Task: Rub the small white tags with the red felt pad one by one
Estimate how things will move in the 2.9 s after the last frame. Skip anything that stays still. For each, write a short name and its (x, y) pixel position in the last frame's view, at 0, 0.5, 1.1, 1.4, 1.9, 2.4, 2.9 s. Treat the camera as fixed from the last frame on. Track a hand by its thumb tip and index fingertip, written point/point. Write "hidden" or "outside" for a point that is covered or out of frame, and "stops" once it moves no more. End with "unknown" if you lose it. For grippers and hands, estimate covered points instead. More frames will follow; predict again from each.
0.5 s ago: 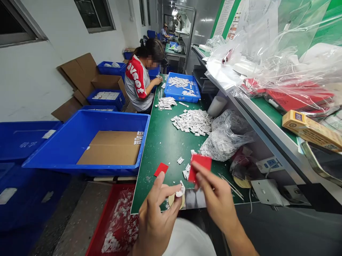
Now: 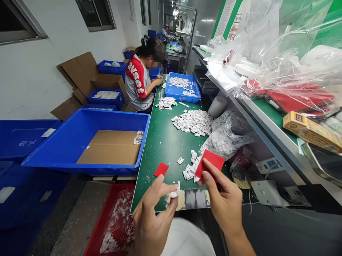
red felt pad with grey back: (209, 166) (202, 171) (210, 189) (202, 172) (211, 206) (203, 188) (196, 200)
small white plastic tag: (175, 191) (174, 194) (171, 200) (175, 200) (182, 205) (184, 215) hidden
left hand: (179, 194)/(161, 180) (178, 204)/(160, 196) (169, 192)/(170, 186) (176, 194)/(180, 191) (178, 203)/(178, 199) (176, 220)/(171, 215) (180, 218)/(175, 215)
right hand: (199, 184)/(194, 168) (192, 192)/(184, 177) (219, 192)/(203, 188) (202, 196)/(189, 187) (205, 208)/(193, 196) (198, 201)/(190, 188) (202, 200)/(186, 199)

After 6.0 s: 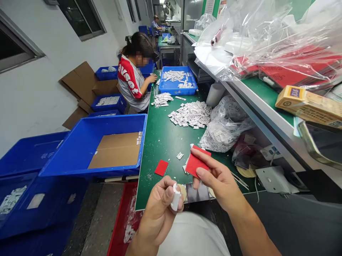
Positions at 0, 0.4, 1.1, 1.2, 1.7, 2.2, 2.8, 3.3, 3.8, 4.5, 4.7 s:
red felt pad with grey back: (198, 163) (228, 162) (249, 171) (236, 169) (214, 167) (189, 206) (197, 159) (176, 202) (185, 165) (178, 199) (186, 185)
small white plastic tag: (175, 198) (227, 201) hidden hidden hidden hidden hidden hidden hidden hidden hidden
small white plastic tag: (180, 156) (180, 156) (183, 157) (182, 156) (180, 174) (170, 188) (170, 193) hidden hidden (168, 188) (170, 196)
left hand: (173, 188)/(174, 190) (228, 185)/(216, 184) (186, 150)/(184, 148) (186, 153)/(184, 151) (181, 174)/(179, 166) (165, 185)/(171, 180) (168, 189)/(173, 184) (178, 193)/(156, 172) unknown
right hand: (201, 181)/(187, 159) (229, 165)/(217, 158) (264, 181)/(249, 172) (243, 171)/(231, 159) (225, 158)/(208, 150) (189, 191)/(183, 168) (193, 163)/(190, 158) (179, 194)/(173, 188) (175, 172)/(174, 165) (179, 192)/(171, 186) (179, 178)/(171, 171)

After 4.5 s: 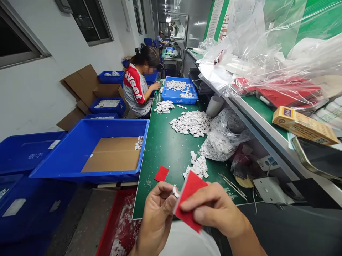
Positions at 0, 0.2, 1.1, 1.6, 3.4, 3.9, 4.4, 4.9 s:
red felt pad with grey back: (191, 201) (196, 189) (195, 159) (201, 168) (203, 172) (209, 182) (214, 201) (237, 180)
small white plastic tag: (176, 193) (178, 201) (171, 216) (176, 211) hidden (179, 210) (198, 195) hidden
left hand: (175, 194)/(171, 189) (177, 200)/(172, 196) (169, 221)/(163, 220) (179, 233)/(170, 226) unknown
right hand: (192, 195)/(183, 189) (189, 181)/(182, 175) (191, 173)/(183, 171) (192, 185)/(185, 175) (194, 175)/(190, 164) (208, 182)/(194, 182) (213, 184)/(203, 182) (237, 179)/(232, 172)

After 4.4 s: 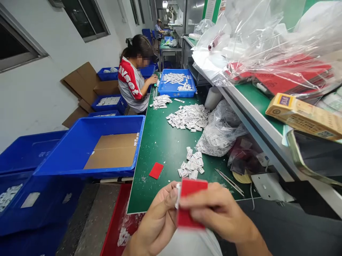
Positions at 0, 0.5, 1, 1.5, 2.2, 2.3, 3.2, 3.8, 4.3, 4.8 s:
red felt pad with grey back: (192, 203) (229, 176) (218, 183) (204, 186) (165, 179) (179, 161) (173, 165) (176, 175) (175, 169) (172, 168)
small white plastic tag: hidden hidden hidden (189, 152) (154, 191) (152, 187) (146, 195) (133, 198) (152, 187) (151, 191)
left hand: (178, 192)/(183, 191) (207, 115)/(204, 114) (194, 148)/(190, 145) (193, 151)/(191, 147) (155, 193)/(142, 182) (154, 193)/(139, 183) (149, 199)/(128, 196) (140, 199)/(132, 198) (151, 194)/(147, 196) unknown
right hand: (193, 185)/(183, 182) (228, 176)/(225, 168) (217, 182)/(210, 174) (204, 181)/(200, 171) (169, 181)/(166, 169) (173, 173)/(170, 163) (167, 180)/(167, 168) (175, 177)/(173, 166) (165, 189)/(163, 176) (165, 189)/(163, 172)

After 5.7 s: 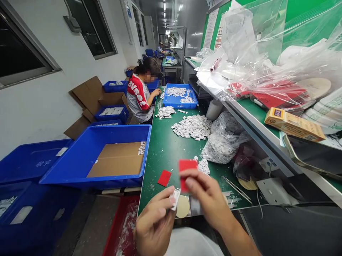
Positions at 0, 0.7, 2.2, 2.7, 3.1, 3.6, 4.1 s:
red felt pad with grey back: (188, 175) (189, 190) (191, 200) (194, 198) (185, 195) (195, 172) (203, 189)
small white plastic tag: (175, 198) (174, 199) (166, 204) (165, 210) (174, 208) (177, 215) (178, 209)
left hand: (178, 210)/(164, 213) (170, 193)/(174, 191) (160, 213)/(162, 220) (162, 219)/(157, 228) (171, 209)/(162, 222) (167, 231)/(172, 242) (168, 224)/(172, 233)
right hand: (186, 195)/(177, 191) (195, 205)/(180, 196) (191, 202)/(179, 194) (192, 196)/(182, 189) (194, 193)/(184, 185) (196, 182)/(189, 174) (208, 189)/(200, 181)

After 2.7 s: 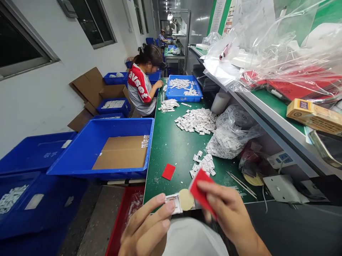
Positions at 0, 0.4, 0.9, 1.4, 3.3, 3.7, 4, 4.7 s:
red felt pad with grey back: (204, 193) (195, 190) (204, 165) (214, 184) hidden (238, 177) (213, 172) (191, 186)
small white plastic tag: (174, 204) (182, 202) (186, 209) (187, 203) hidden hidden hidden hidden
small white plastic tag: hidden hidden hidden hidden (200, 153) (196, 153) (199, 180) (181, 196)
left hand: (171, 213)/(166, 223) (180, 203)/(171, 217) (176, 225)/(183, 237) (177, 218)/(182, 228) (204, 153)/(200, 149) (201, 152)/(198, 149) (194, 183)/(190, 173) (186, 204)/(166, 211)
right hand: (202, 191)/(191, 183) (204, 188)/(193, 180) (206, 176)/(197, 168) (220, 184)/(210, 176) unknown

